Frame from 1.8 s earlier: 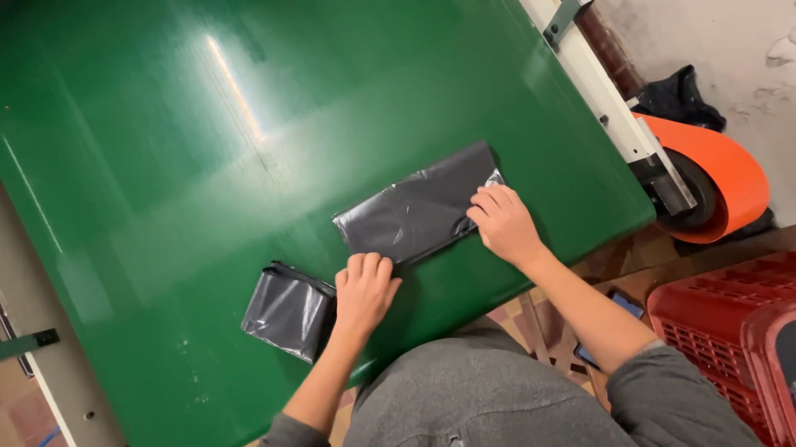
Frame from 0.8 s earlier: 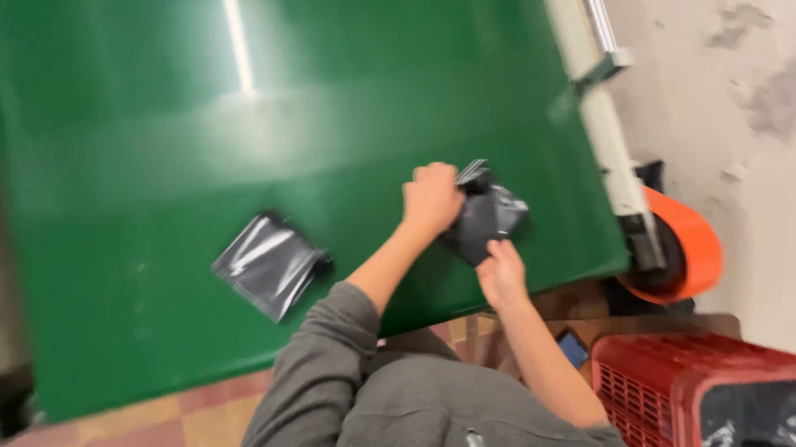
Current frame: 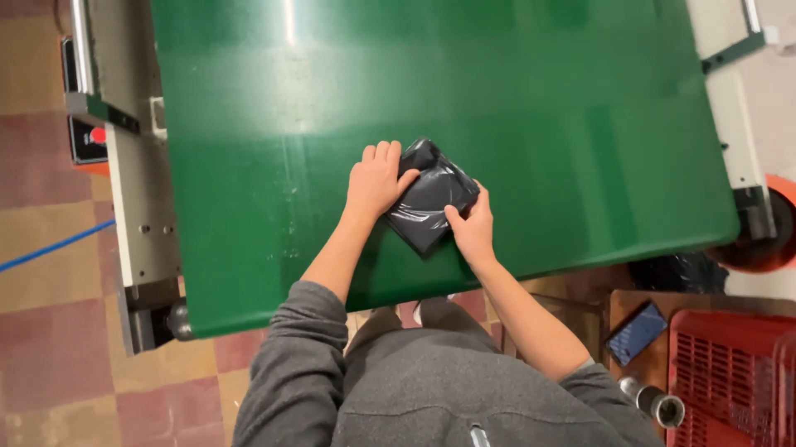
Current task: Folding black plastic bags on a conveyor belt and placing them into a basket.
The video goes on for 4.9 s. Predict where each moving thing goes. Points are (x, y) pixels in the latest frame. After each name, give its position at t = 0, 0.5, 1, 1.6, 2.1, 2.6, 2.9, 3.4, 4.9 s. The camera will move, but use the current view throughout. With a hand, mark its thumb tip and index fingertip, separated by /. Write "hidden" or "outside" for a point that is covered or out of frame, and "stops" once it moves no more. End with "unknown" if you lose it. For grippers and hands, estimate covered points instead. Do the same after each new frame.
black plastic bag: (430, 196) (436, 216) (792, 374) (786, 386) (743, 349) (786, 370) (786, 370) hidden hidden
folded black plastic bag: (425, 214) (450, 235) outside outside (775, 369) hidden hidden hidden hidden
black plastic bag: hidden hidden hidden hidden hidden hidden outside outside (375, 212)
left hand: (418, 171)/(396, 148) (435, 196)/(433, 180) outside outside (765, 366)/outside outside (564, 331)/(540, 341) (433, 334)/(413, 319) (301, 279)/(299, 266)
right hand: (446, 206)/(466, 178) (466, 226)/(510, 178) outside outside/(775, 411) (757, 362)/(740, 377) outside (642, 370)/(629, 376) (473, 271)/(462, 262) (547, 243)/(511, 266)

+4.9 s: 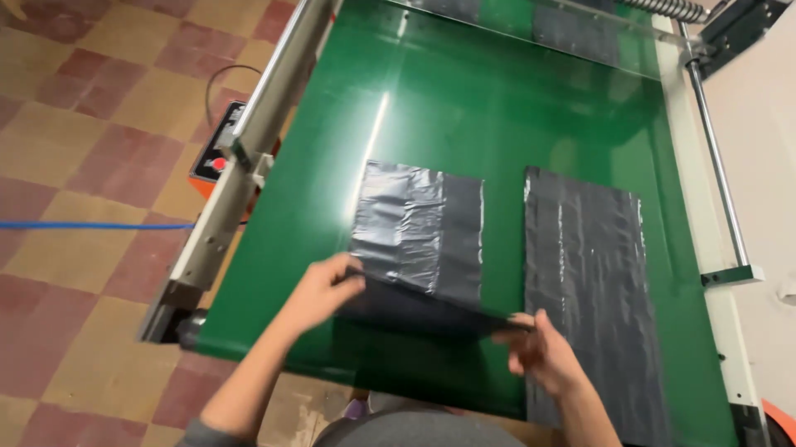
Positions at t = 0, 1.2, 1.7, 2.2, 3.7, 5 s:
black plastic bag: (417, 258) (423, 230) (433, 231) (461, 263) (450, 234) (450, 234)
black plastic bag: (590, 304) (590, 304) (590, 304) (590, 304) (534, 262) (541, 251)
left hand: (360, 284)/(360, 276) (402, 197)/(411, 208) (388, 229)/(373, 207) (448, 291)/(434, 293) (509, 210)/(501, 215) (531, 257)/(525, 228)
right hand: (539, 311)/(510, 326) (460, 199)/(460, 184) (473, 267)/(470, 259) (444, 317)/(434, 300) (604, 211)/(605, 206) (601, 265)/(599, 255)

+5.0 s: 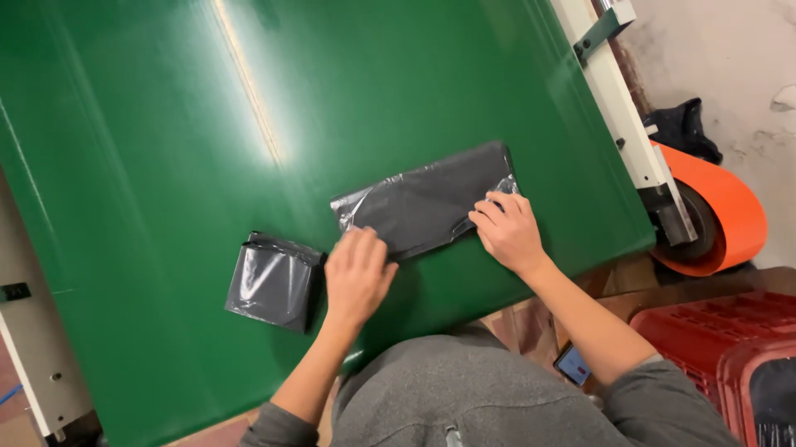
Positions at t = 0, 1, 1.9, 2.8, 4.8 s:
black plastic bag: (274, 282) (274, 282) (303, 290) outside hidden
black plastic bag: (427, 202) (459, 235) (301, 275) outside hidden
left hand: (386, 257)/(361, 229) (437, 213)/(415, 203) (290, 244)/(262, 224) (397, 433)/(385, 423) outside
right hand: (479, 223)/(472, 215) (479, 246)/(484, 251) (335, 268)/(351, 245) (485, 405)/(503, 382) unknown

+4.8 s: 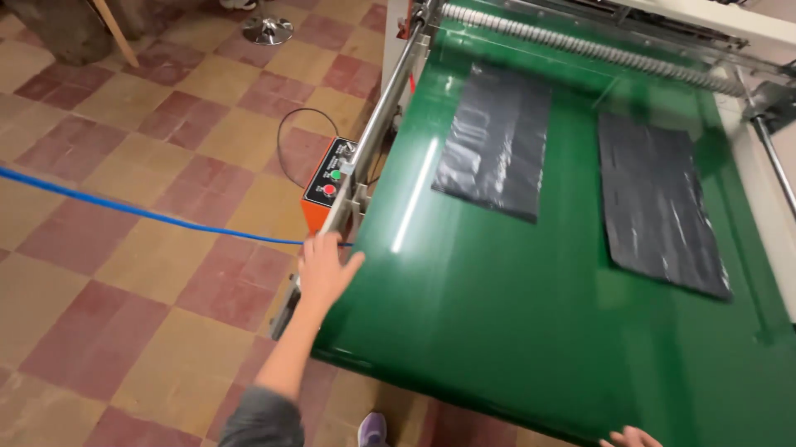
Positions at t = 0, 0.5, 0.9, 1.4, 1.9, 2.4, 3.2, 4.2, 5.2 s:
black plastic bag: (495, 140) (495, 140) (495, 140) (495, 140) (495, 140) (495, 140) (495, 140) (495, 140) (513, 310)
stack of black plastic bags: (657, 201) (657, 201) (657, 201) (662, 354) (655, 356) (612, 309) (682, 339) stops
left hand: (362, 259)/(339, 239) (366, 218)/(346, 195) (353, 220)/(335, 203) (330, 223)/(311, 202) (325, 226)/(304, 210) (279, 244)/(251, 233) (587, 432)/(599, 399) (492, 414)/(479, 360) (448, 272)/(439, 278)

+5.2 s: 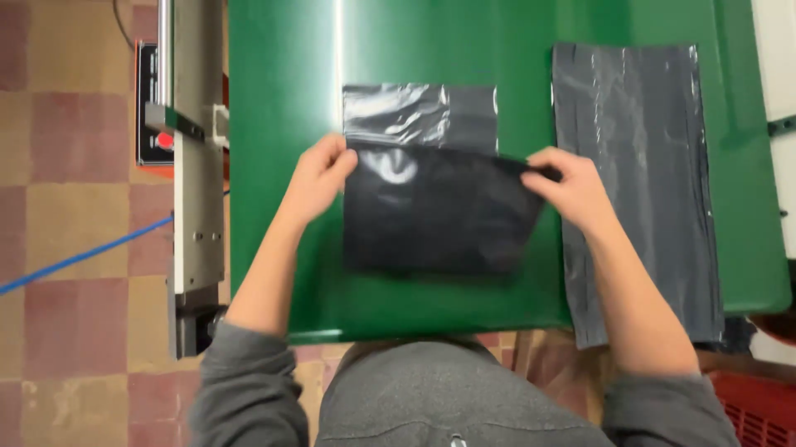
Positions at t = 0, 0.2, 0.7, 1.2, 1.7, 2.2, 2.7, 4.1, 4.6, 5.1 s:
black plastic bag: (435, 192) (424, 186) (427, 185) (447, 199) (442, 235) (444, 229) (325, 305) stops
black plastic bag: hidden hidden hidden hidden hidden hidden hidden (598, 168) (471, 112) (370, 68)
left hand: (353, 162)/(344, 171) (348, 126)/(342, 130) (406, 172)/(404, 166) (375, 206)/(368, 186) (416, 260)/(415, 260) (423, 223)/(400, 208) (415, 235)/(399, 219) (489, 95)/(488, 95) unknown
right hand: (523, 186)/(527, 174) (482, 127)/(487, 117) (463, 138)/(462, 121) (499, 224)/(493, 213) (425, 290)/(422, 276) (460, 260)/(461, 263) (601, 308)/(629, 289) (643, 315)/(679, 291) (632, 330)/(663, 314) (623, 335)/(653, 330)

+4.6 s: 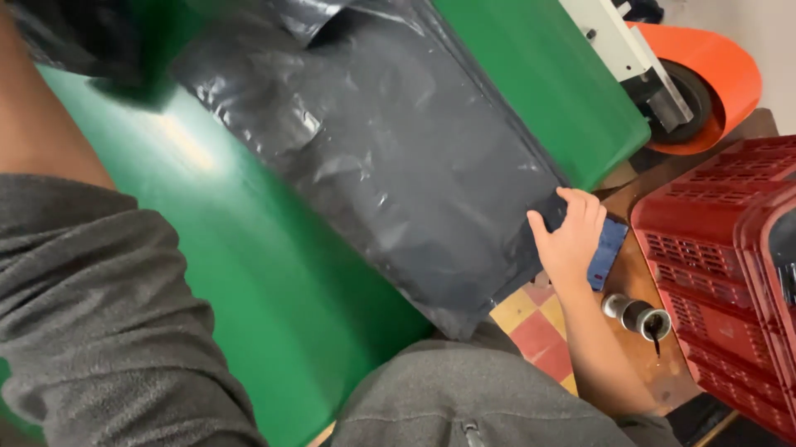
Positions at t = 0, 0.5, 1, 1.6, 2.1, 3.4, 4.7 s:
black plastic bag: hidden (351, 144) (319, 91) (319, 93) (324, 108) (232, 127) (232, 127)
right hand: (532, 215)/(561, 190) (524, 222)/(558, 208) (524, 204)/(533, 198) (395, 249)/(398, 242) (320, 323)/(302, 314) (565, 200)/(589, 185) (469, 266)/(476, 252)

